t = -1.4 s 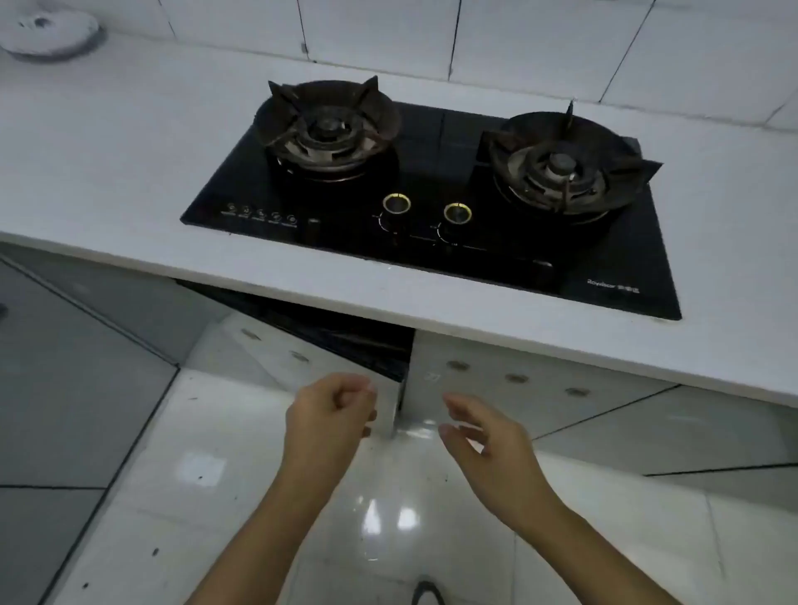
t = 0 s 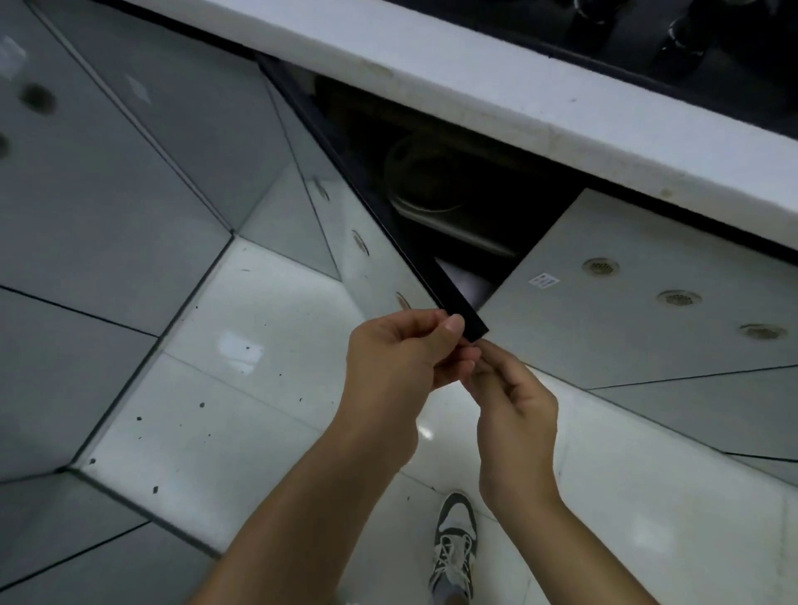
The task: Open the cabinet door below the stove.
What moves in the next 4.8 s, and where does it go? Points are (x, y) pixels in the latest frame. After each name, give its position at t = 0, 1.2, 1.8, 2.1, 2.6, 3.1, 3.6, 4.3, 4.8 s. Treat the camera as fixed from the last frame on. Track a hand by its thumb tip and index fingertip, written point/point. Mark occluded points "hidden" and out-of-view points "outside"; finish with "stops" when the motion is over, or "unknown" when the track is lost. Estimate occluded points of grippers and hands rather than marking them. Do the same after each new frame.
gray cabinet door with three vents (left-hinged): (368, 243) (81, 250) (74, 180) (227, 281) stops
gray cabinet door with three vents (right-hinged): (636, 306) (636, 306) (636, 306) (636, 306) (636, 306) (670, 330) (695, 350) (760, 395) (709, 395)
left hand: (457, 324)/(460, 321) outside (45, 268)/(56, 243) (409, 288)/(412, 248) (550, 261)/(545, 213) (553, 232)/(565, 203) (548, 242)/(565, 223) (553, 403)/(566, 352) outside/(674, 571)
right hand: (475, 369)/(465, 335) (24, 413)/(47, 373) (253, 373)/(246, 349) (492, 345)/(482, 320) (671, 249)/(643, 229) (636, 204)/(629, 173) (635, 225)/(626, 200) (691, 387)/(647, 353) outside/(782, 599)

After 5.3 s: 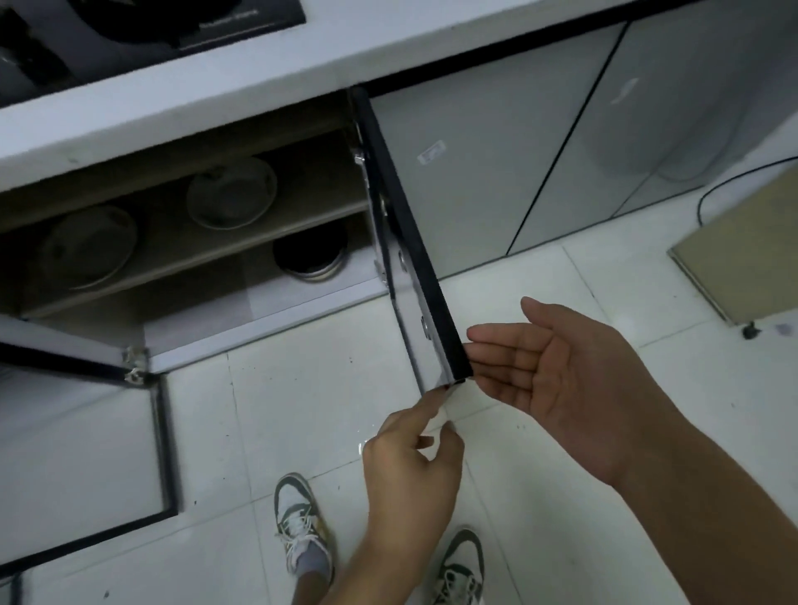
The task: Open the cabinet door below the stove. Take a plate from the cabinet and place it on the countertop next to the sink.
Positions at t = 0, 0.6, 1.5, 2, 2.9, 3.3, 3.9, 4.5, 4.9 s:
gray cabinet door with three vents (right-hinged): (409, 256) (417, 255) (451, 299) stops
white plate with pink floral rim: (232, 193) (232, 193) (232, 193) (232, 193) (232, 193) (232, 193) (229, 198) (230, 203) (225, 221)
left hand: (452, 426)/(460, 381) (498, 404)/(515, 380) (224, 339)/(223, 314) (151, 322)/(154, 304) (183, 247)/(174, 241) (178, 214)/(173, 210) (175, 205)/(178, 206) (188, 219)/(185, 213) (181, 245)/(178, 236)
right hand: (521, 309)/(470, 337) (569, 294)/(531, 309) (291, 281)/(304, 257) (239, 293)/(254, 274) (264, 217)/(273, 204) (268, 188)/(274, 185) (271, 183)/(266, 189) (272, 191)/(268, 191) (269, 206)/(264, 206)

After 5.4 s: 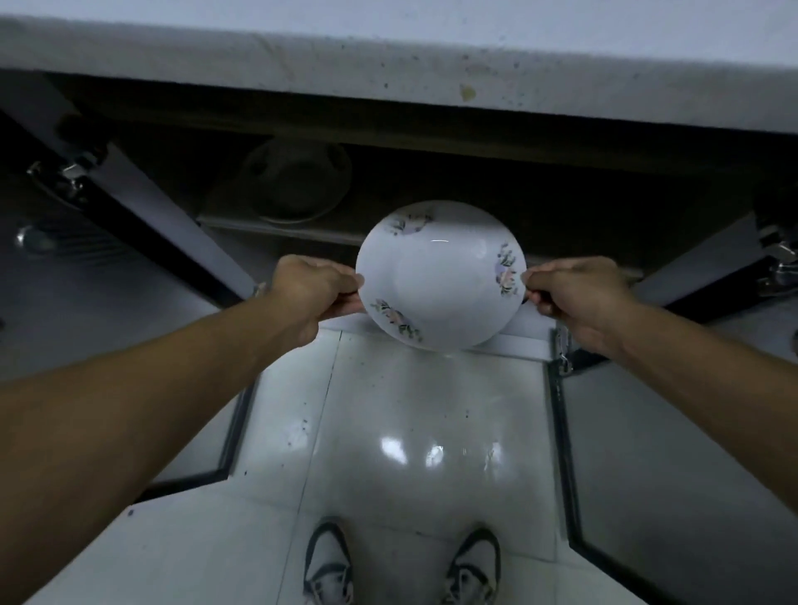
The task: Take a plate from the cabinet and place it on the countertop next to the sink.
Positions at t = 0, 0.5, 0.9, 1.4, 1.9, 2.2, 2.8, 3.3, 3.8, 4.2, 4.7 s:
white plate with pink floral rim: (440, 276) (376, 338) hidden hidden hidden hidden hidden hidden hidden hidden hidden
left hand: (359, 281)/(359, 280) (246, 346)/(246, 346) unknown
right hand: (521, 280)/(520, 280) (521, 344)/(511, 346) unknown

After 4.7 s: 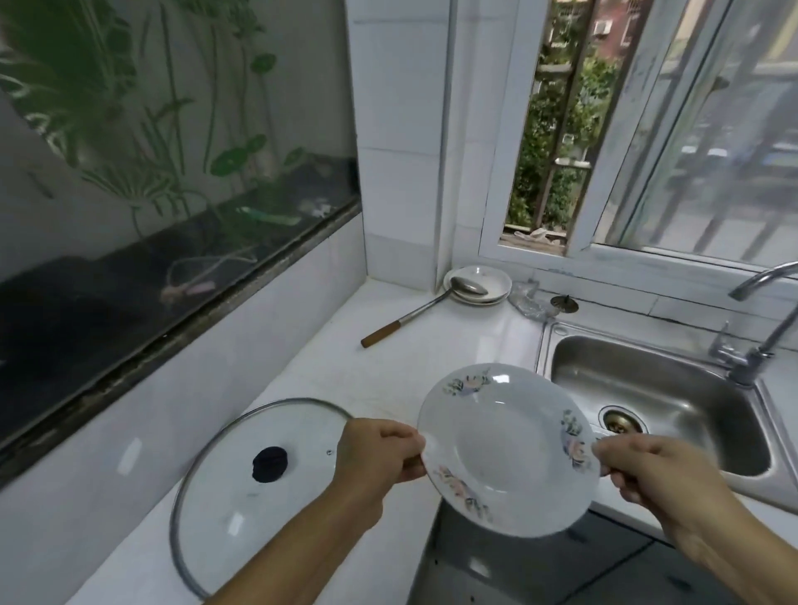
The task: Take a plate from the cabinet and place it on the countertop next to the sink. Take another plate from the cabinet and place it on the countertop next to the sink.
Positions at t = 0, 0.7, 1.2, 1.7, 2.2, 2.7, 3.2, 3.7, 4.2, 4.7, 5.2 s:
white plate with pink floral rim: (509, 449) (475, 357) (477, 331) stops
left hand: (423, 442)/(423, 443) (424, 357)/(426, 350) (440, 330)/(440, 325) (439, 331)/(439, 326) (439, 331)/(440, 326) (440, 327)/(440, 325) (445, 310)/(434, 307) (455, 318)/(442, 306) (441, 378)/(428, 348) (510, 453)/(495, 408) (617, 563)/(588, 500)
right hand: (594, 453)/(589, 461) (525, 353)/(522, 351) (516, 329)/(512, 328) (516, 332)/(510, 330) (516, 332)/(512, 328) (517, 328)/(513, 329) (514, 309)/(514, 310) (491, 319)/(488, 305) (473, 375)/(469, 349) (538, 457)/(529, 407) (674, 573)/(658, 513)

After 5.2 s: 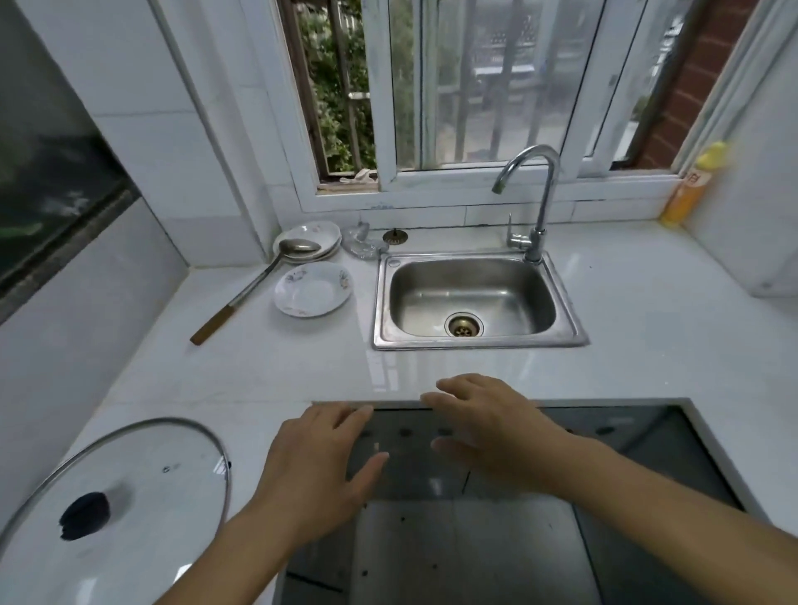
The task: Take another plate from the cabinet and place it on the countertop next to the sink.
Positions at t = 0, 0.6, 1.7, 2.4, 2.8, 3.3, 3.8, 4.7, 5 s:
left hand: (388, 453)/(373, 409) outside/(481, 582) unknown
right hand: (432, 440)/(424, 395) outside unknown

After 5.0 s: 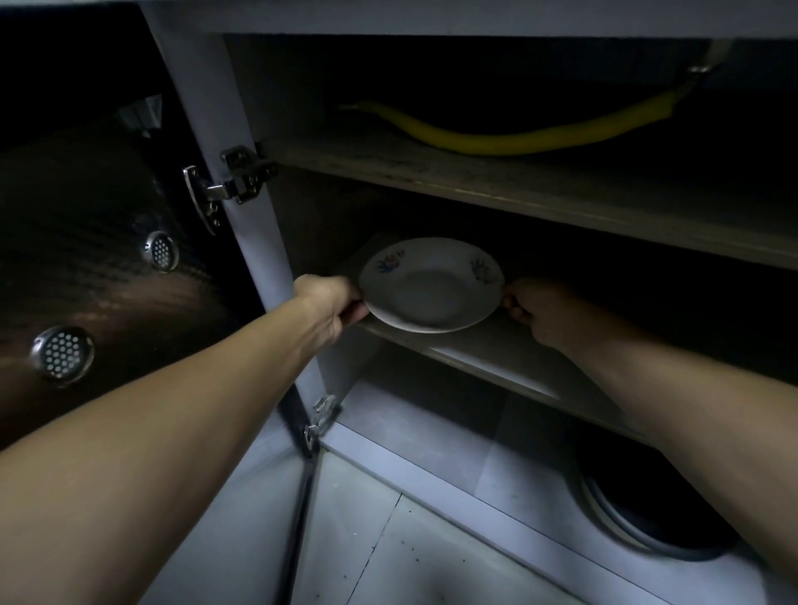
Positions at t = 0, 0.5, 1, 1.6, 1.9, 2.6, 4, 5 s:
white plate with blue and orange floral rim: (431, 284) (445, 305) (462, 326) hidden hidden hidden hidden hidden
left hand: (357, 297)/(354, 285) (357, 323)/(353, 315) (280, 426)/(299, 422) unknown
right hand: (503, 292)/(501, 297) (525, 318)/(530, 319) (628, 378)/(613, 373) unknown

